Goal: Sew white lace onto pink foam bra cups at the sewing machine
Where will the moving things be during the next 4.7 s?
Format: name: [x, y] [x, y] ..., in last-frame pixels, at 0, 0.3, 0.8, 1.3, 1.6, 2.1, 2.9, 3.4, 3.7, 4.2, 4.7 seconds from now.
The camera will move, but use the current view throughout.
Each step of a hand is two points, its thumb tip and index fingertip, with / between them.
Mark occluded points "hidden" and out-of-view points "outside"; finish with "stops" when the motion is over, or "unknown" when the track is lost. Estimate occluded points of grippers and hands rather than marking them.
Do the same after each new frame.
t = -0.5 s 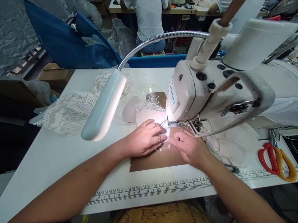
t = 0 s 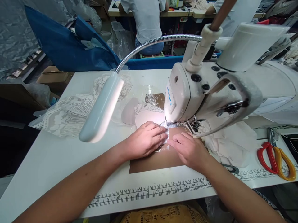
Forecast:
pink foam bra cup with white lace: [150, 120] [150, 119] [148, 114] [147, 114] [155, 134] [150, 133] [149, 127] [148, 122] [146, 118] [146, 118] [164, 160]
black thread snips: [230, 168] [230, 168] [230, 168] [230, 168] [230, 168] [230, 168] [230, 168] [230, 168] [230, 168] [220, 170] [212, 171]
left hand: [163, 143]/[169, 137] [164, 138]/[168, 131] [162, 132]/[167, 130] [161, 135]/[162, 124] [161, 143]/[159, 137] [166, 144]/[169, 135] [165, 141]/[167, 132] [161, 134]/[166, 128] [156, 129]/[160, 126] [158, 132]/[158, 120] [160, 176]/[167, 170]
right hand: [179, 146]/[169, 145] [179, 144]/[170, 143] [180, 137]/[168, 130] [180, 138]/[170, 131] [181, 137]/[173, 134] [174, 150]/[173, 149] [173, 148]/[171, 146] [172, 143]/[169, 141] [171, 139]/[166, 131] [193, 151]/[186, 143] [220, 172]/[207, 162]

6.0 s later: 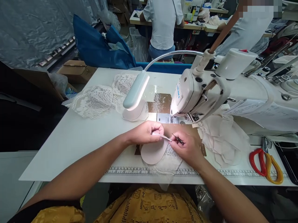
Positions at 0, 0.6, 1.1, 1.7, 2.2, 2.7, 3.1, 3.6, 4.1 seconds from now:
pink foam bra cup with white lace: [158, 155] [157, 158] [160, 154] [159, 154] [156, 152] [156, 155] [157, 156] [178, 164] [179, 165]
pink foam bra cup with white lace: [136, 111] [136, 111] [136, 111] [136, 111] [136, 111] [136, 111] [136, 111] [141, 137] [148, 145]
black thread snips: [178, 139] [176, 159] [178, 140] [179, 142] [177, 146] [171, 139] [177, 140] [188, 147] [169, 133]
left hand: [163, 140]/[161, 139] [154, 143]/[155, 150] [150, 136]/[157, 129] [156, 137]/[147, 143] [163, 135]/[164, 137] [166, 139]/[162, 143] [157, 128]/[151, 130] [153, 123]/[151, 125] [154, 129]/[159, 120]
right hand: [171, 141]/[172, 143] [175, 150]/[173, 154] [171, 143]/[168, 141] [171, 145]/[172, 147] [176, 138]/[172, 137] [166, 140]/[164, 138] [167, 141]/[168, 130] [181, 147]/[176, 145] [163, 134]/[166, 140]

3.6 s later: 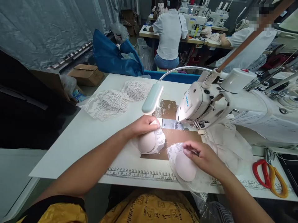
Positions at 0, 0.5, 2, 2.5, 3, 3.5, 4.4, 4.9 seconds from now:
pink foam bra cup with white lace: [149, 141] [156, 146] [161, 150] [157, 149] [160, 150] [160, 150] [165, 143] [169, 130]
black thread snips: [194, 152] [177, 138] [177, 141] [177, 137] [176, 143] [174, 141] [183, 138] [180, 144]
left hand: [161, 127]/[158, 130] [162, 133]/[166, 125] [172, 141]/[172, 144] [159, 139]/[161, 137] [169, 141]/[169, 143] [172, 142]/[167, 145] [167, 128]/[168, 124] [170, 137]/[175, 132]
right hand: [186, 152]/[181, 151] [170, 138]/[172, 144] [170, 142]/[169, 133] [170, 138]/[168, 138] [176, 136]/[171, 132] [170, 142]/[169, 140] [180, 139]/[181, 140] [184, 145]/[175, 139]

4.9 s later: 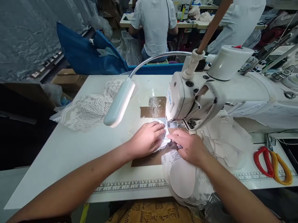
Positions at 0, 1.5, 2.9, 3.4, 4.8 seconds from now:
pink foam bra cup with white lace: [183, 178] [183, 178] [71, 99] hidden hidden
pink foam bra cup with white lace: [156, 134] [153, 118] [52, 109] hidden hidden
black thread snips: [174, 145] [170, 140] [99, 99] [169, 156] [238, 157]
left hand: [162, 139]/[167, 132] [162, 129]/[168, 128] [31, 96]/[35, 88] [110, 132]/[112, 120] [256, 196]/[270, 197]
right hand: [179, 145]/[168, 140] [178, 139]/[168, 131] [103, 98]/[97, 94] [170, 156]/[161, 154] [234, 154]/[231, 144]

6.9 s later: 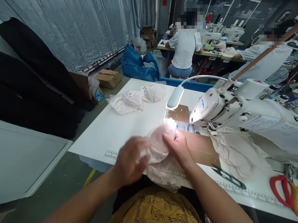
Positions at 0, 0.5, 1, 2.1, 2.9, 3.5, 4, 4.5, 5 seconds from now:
pink foam bra cup with white lace: [160, 142] [193, 199] [190, 185] [181, 166] [179, 164] [178, 151] [172, 166] [175, 164] [179, 163]
pink foam bra cup with white lace: [165, 173] [152, 156] [123, 129] stops
left hand: [151, 153]/[156, 144] [145, 156]/[153, 150] [149, 172]/[155, 144] [183, 174]/[185, 169] [179, 164]/[174, 164] [185, 163]/[187, 151] [174, 173]/[176, 148] [177, 160]/[176, 159] [184, 156]/[182, 158]
right hand: [164, 133]/[165, 134] [193, 182]/[188, 176] outside/[183, 216] [188, 165]/[188, 152] [189, 166]/[188, 166] [187, 152]/[186, 160] [179, 164]/[181, 167] [181, 157]/[184, 163] [185, 154]/[188, 160]

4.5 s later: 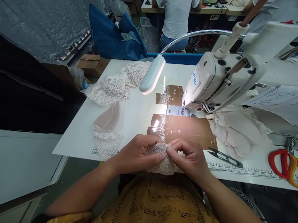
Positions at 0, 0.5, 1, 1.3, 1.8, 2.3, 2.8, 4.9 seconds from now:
pink foam bra cup with white lace: [162, 159] [166, 158] [156, 130] [163, 114] [170, 132] [168, 120] [168, 115] [202, 147]
left hand: [164, 156]/[164, 153] [172, 149]/[171, 151] [151, 116]/[146, 122] [177, 118]/[172, 124] [183, 124]/[184, 126] [180, 116]/[179, 118] [178, 114]/[179, 115] [141, 156]/[142, 129]
right hand: [168, 150]/[172, 158] [174, 147]/[177, 152] [190, 135]/[187, 135] [198, 124]/[193, 125] [190, 128]/[182, 128] [192, 123]/[182, 118] [193, 124]/[181, 117] [178, 169]/[177, 166]

